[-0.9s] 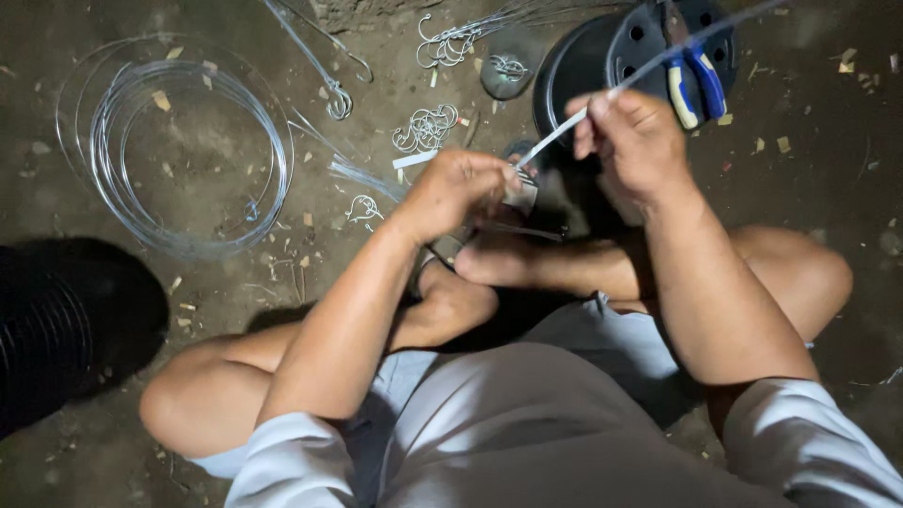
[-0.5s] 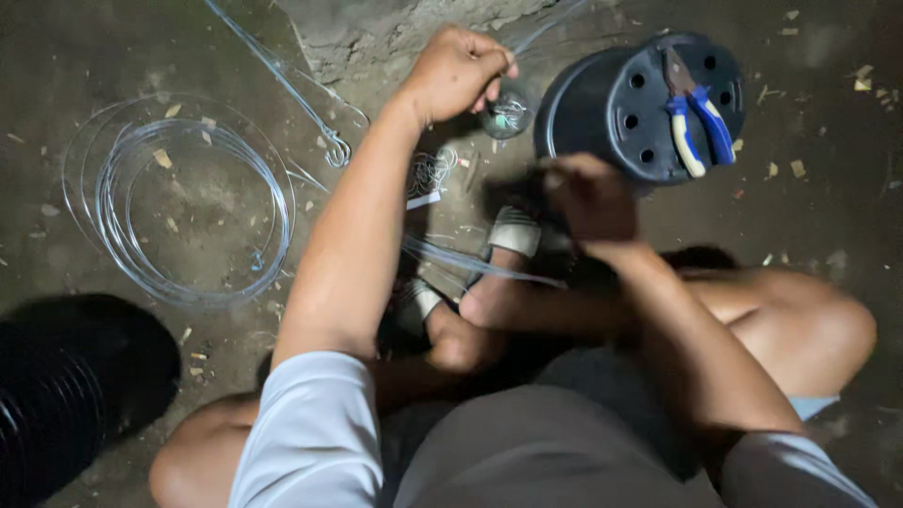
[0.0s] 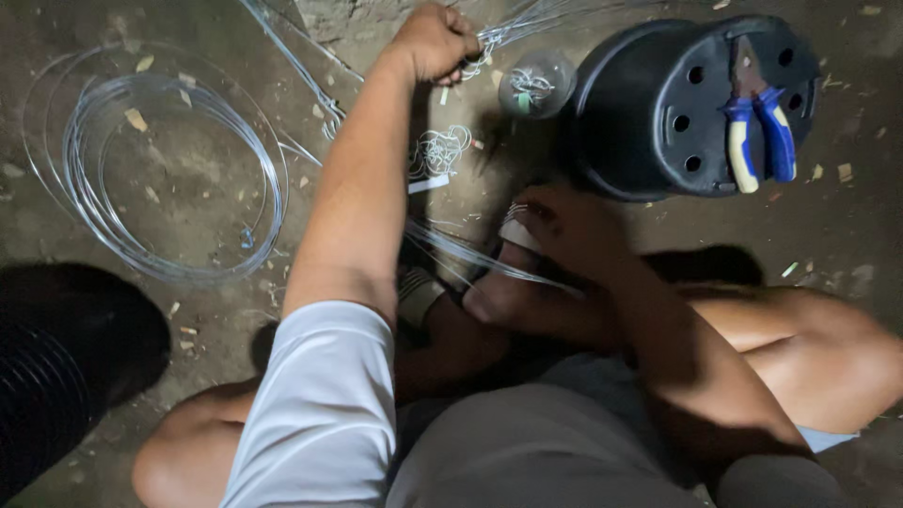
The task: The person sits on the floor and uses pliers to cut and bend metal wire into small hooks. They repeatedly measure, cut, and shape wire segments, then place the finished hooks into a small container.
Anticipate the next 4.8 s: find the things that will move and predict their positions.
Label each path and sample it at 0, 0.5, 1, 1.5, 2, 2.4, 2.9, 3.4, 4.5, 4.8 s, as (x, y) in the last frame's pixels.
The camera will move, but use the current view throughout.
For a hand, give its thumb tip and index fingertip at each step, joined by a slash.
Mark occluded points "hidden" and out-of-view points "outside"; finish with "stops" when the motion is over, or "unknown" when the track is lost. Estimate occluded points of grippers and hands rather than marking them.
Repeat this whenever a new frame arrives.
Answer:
long folded wire strands: hidden hidden hidden hidden (489, 285) (562, 254) (550, 227) (538, 226) (519, 303) (508, 294)
small metal wire hook: hidden hidden hidden hidden hidden hidden hidden (378, 152) (265, 214) (287, 232)
left hand: (481, 42)/(474, 40) (363, 79)/(350, 77) (418, 264)/(415, 255) (472, 341)/(480, 328) (514, 409)/(533, 396) (398, 176)/(395, 166) (380, 151)/(375, 145) (373, 155)/(370, 155) (241, 218)/(246, 215) (299, 238)/(288, 228)
right hand: (517, 219)/(519, 203) (517, 220)/(534, 210) (512, 245)/(522, 228) (462, 270)/(455, 269) (502, 299)/(485, 283) (554, 238)/(540, 234) (544, 232)/(534, 226) (536, 229)/(524, 223) (527, 310)/(515, 309) (511, 302)/(502, 301)

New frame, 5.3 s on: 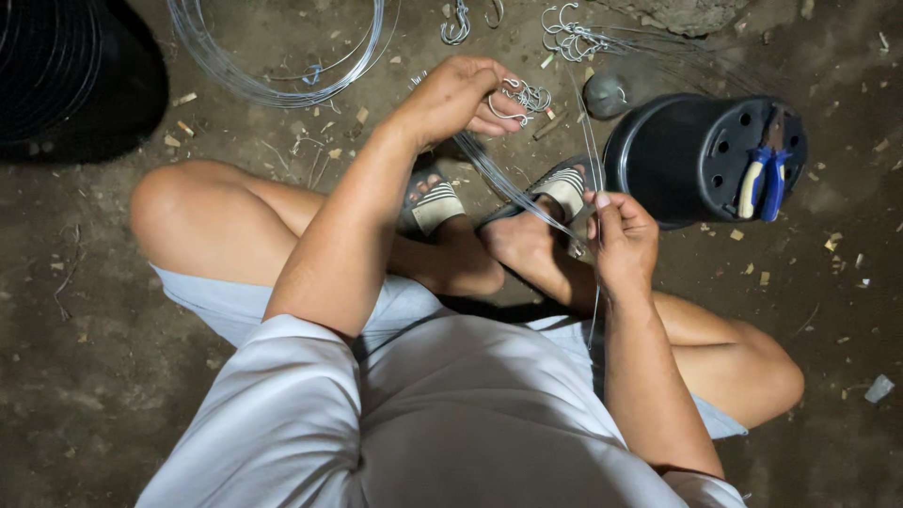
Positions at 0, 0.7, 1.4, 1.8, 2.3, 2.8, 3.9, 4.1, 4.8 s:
long folded wire strands: (598, 198) (609, 205) (543, 144) (548, 131) (544, 129) (545, 131) (633, 112) (635, 110) (604, 115)
small metal wire hook: (501, 109) (539, 130) (587, 156) (594, 148) (593, 144) (591, 147) (605, 148) (607, 147) (606, 156)
pliers with blue and cream handles: (768, 162) (768, 162) (786, 165) (753, 168) (628, 191) (629, 194) (632, 196) (633, 198) (636, 190)
left hand: (494, 74)/(516, 83) (546, 93)/(555, 106) (584, 117)/(586, 129) (587, 101)/(593, 116) (581, 95)/(587, 114) (579, 98)/(587, 117) (610, 160)/(615, 135) (613, 160)/(617, 138) (601, 157)/(599, 142)
right hand: (600, 196)/(588, 199) (608, 198)/(603, 197) (760, 183)/(819, 172) (717, 181)/(726, 170) (609, 200)/(612, 196) (609, 200)/(619, 188) (617, 213)/(631, 192) (624, 215)/(634, 194) (633, 202)/(654, 184)

